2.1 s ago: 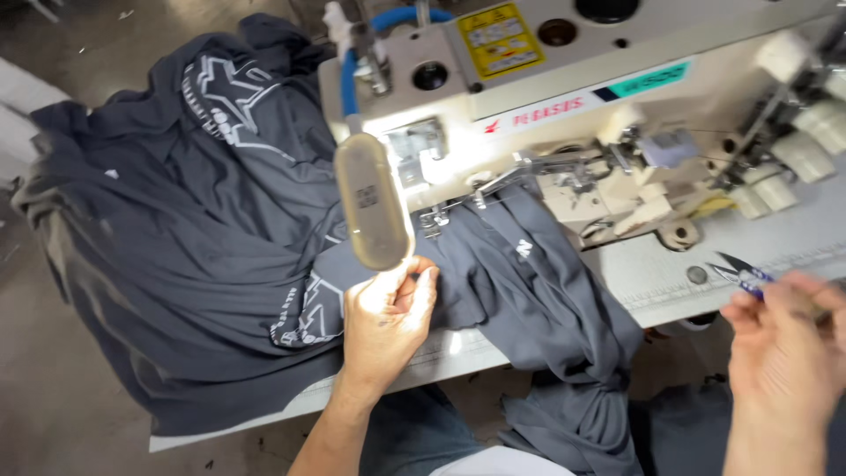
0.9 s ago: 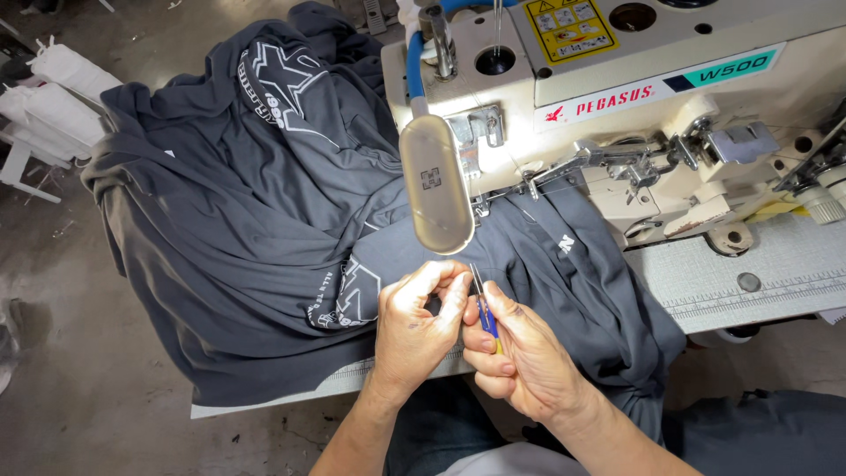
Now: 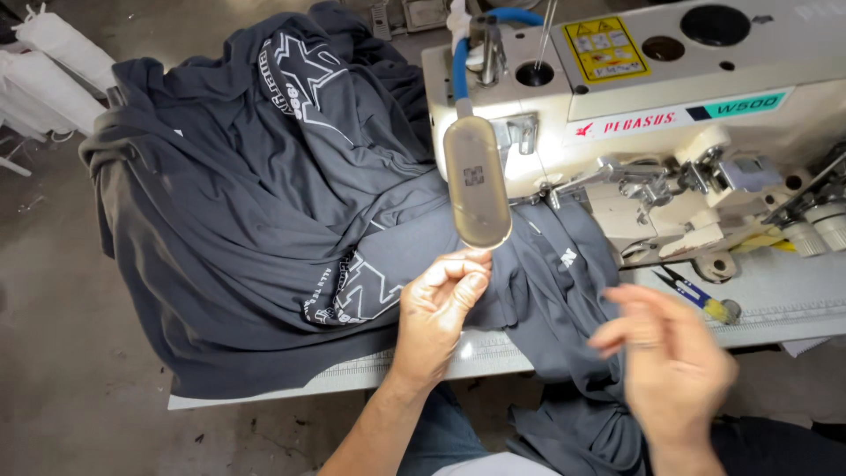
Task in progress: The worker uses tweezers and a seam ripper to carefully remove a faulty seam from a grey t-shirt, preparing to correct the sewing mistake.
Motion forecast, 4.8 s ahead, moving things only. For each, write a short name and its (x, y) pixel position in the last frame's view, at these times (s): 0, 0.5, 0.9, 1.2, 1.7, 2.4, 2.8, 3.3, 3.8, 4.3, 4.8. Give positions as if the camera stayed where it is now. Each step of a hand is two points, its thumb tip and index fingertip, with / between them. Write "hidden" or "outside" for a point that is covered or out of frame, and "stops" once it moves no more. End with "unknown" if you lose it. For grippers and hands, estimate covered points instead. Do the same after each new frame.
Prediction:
left hand: (483, 285)/(484, 284) (465, 256)/(471, 255) (427, 242)/(432, 236) (380, 207)/(358, 188) (445, 219)/(448, 207) (443, 221)/(447, 212) (443, 221)/(446, 214) (452, 226)/(454, 217) (447, 225)/(453, 223) (438, 250)/(447, 227) (455, 245)/(458, 249)
right hand: (636, 308)/(618, 303) (483, 264)/(481, 264) (487, 229)/(485, 239) (483, 229)/(484, 235) (484, 221)/(488, 230) (483, 225)/(486, 235) (472, 222)/(471, 232) (478, 226)/(481, 238) (466, 223)/(464, 234) (474, 223)/(472, 236) (476, 227)/(470, 236)

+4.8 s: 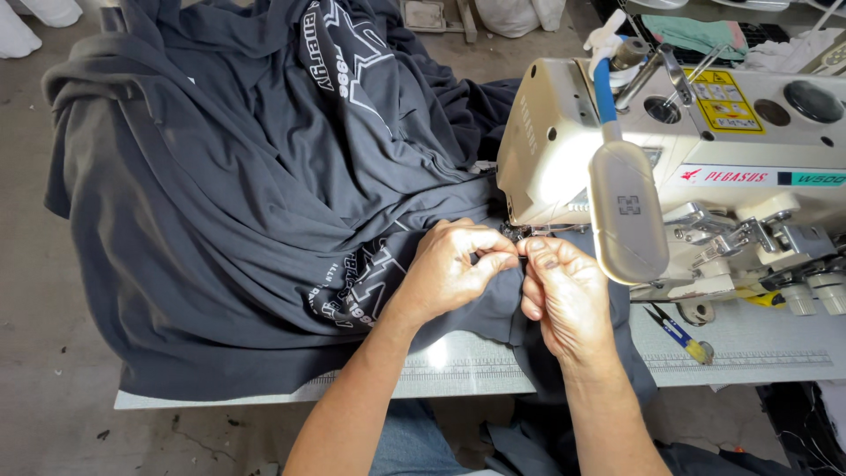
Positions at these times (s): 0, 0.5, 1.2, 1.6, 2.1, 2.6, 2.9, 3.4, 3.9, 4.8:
left hand: (514, 264)/(518, 269) (509, 255)/(514, 258) (508, 257)/(509, 245) (507, 250)/(506, 254) (501, 241)/(500, 248) (499, 247)/(499, 250) (497, 244)/(497, 263) (506, 237)/(510, 230) stops

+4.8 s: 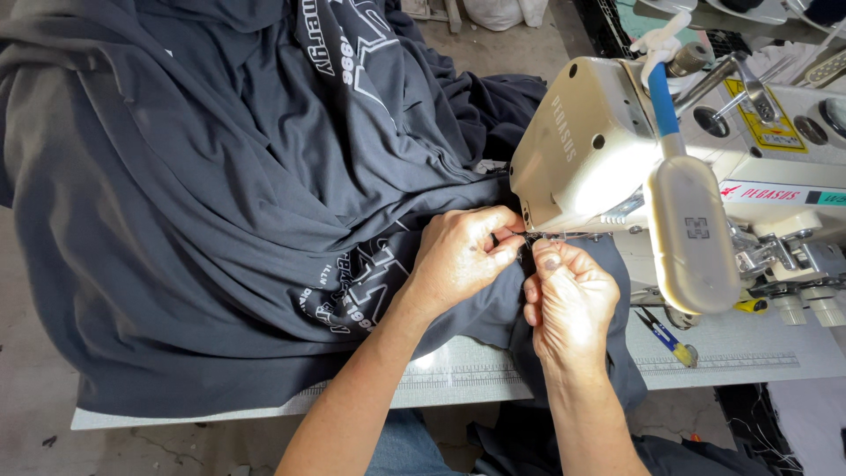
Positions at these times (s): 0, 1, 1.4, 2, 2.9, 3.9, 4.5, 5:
right hand: (543, 244)/(540, 262) (542, 252)/(536, 258) (540, 252)/(536, 257) (544, 245)/(533, 263) (536, 245)/(534, 263) (538, 263)/(538, 262) (536, 257)/(537, 257) (539, 256)/(539, 255)

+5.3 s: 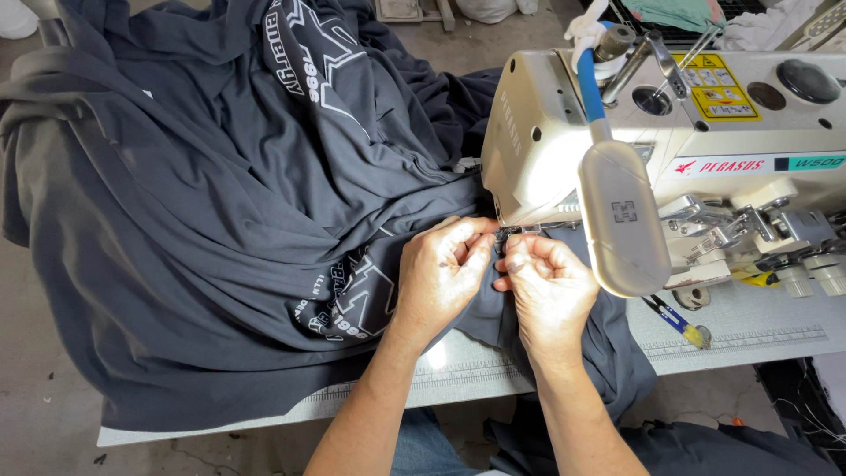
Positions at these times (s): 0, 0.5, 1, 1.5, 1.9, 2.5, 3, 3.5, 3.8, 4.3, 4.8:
left hand: (492, 247)/(499, 235) (498, 243)/(506, 234) (498, 245)/(504, 233) (497, 244)/(503, 230) (497, 242)/(503, 230) (500, 243)/(506, 232) (497, 242)/(503, 232) (470, 253)/(489, 224) (479, 230)/(496, 223) (497, 243)/(498, 240) (494, 240)/(498, 236)

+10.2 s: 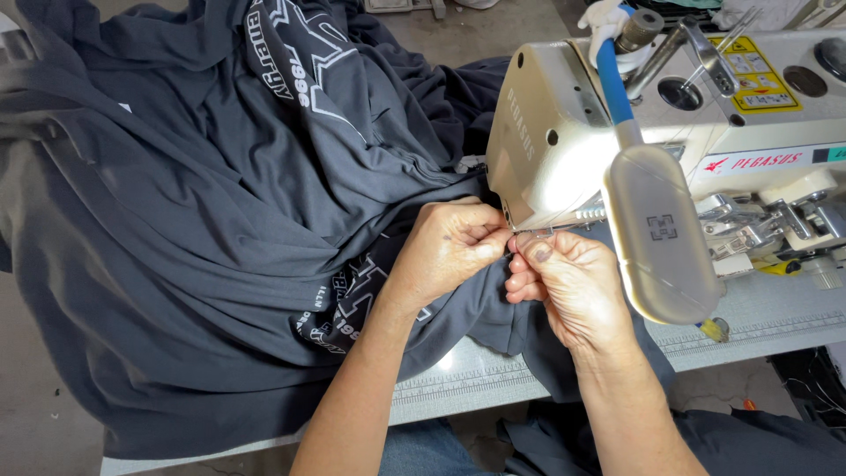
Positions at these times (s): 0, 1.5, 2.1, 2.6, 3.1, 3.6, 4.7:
left hand: (509, 239)/(509, 239) (510, 240)/(506, 241) (508, 241)/(510, 239) (503, 241)/(505, 236) (491, 240)/(501, 236) (493, 241)/(496, 244) (499, 244)/(500, 245)

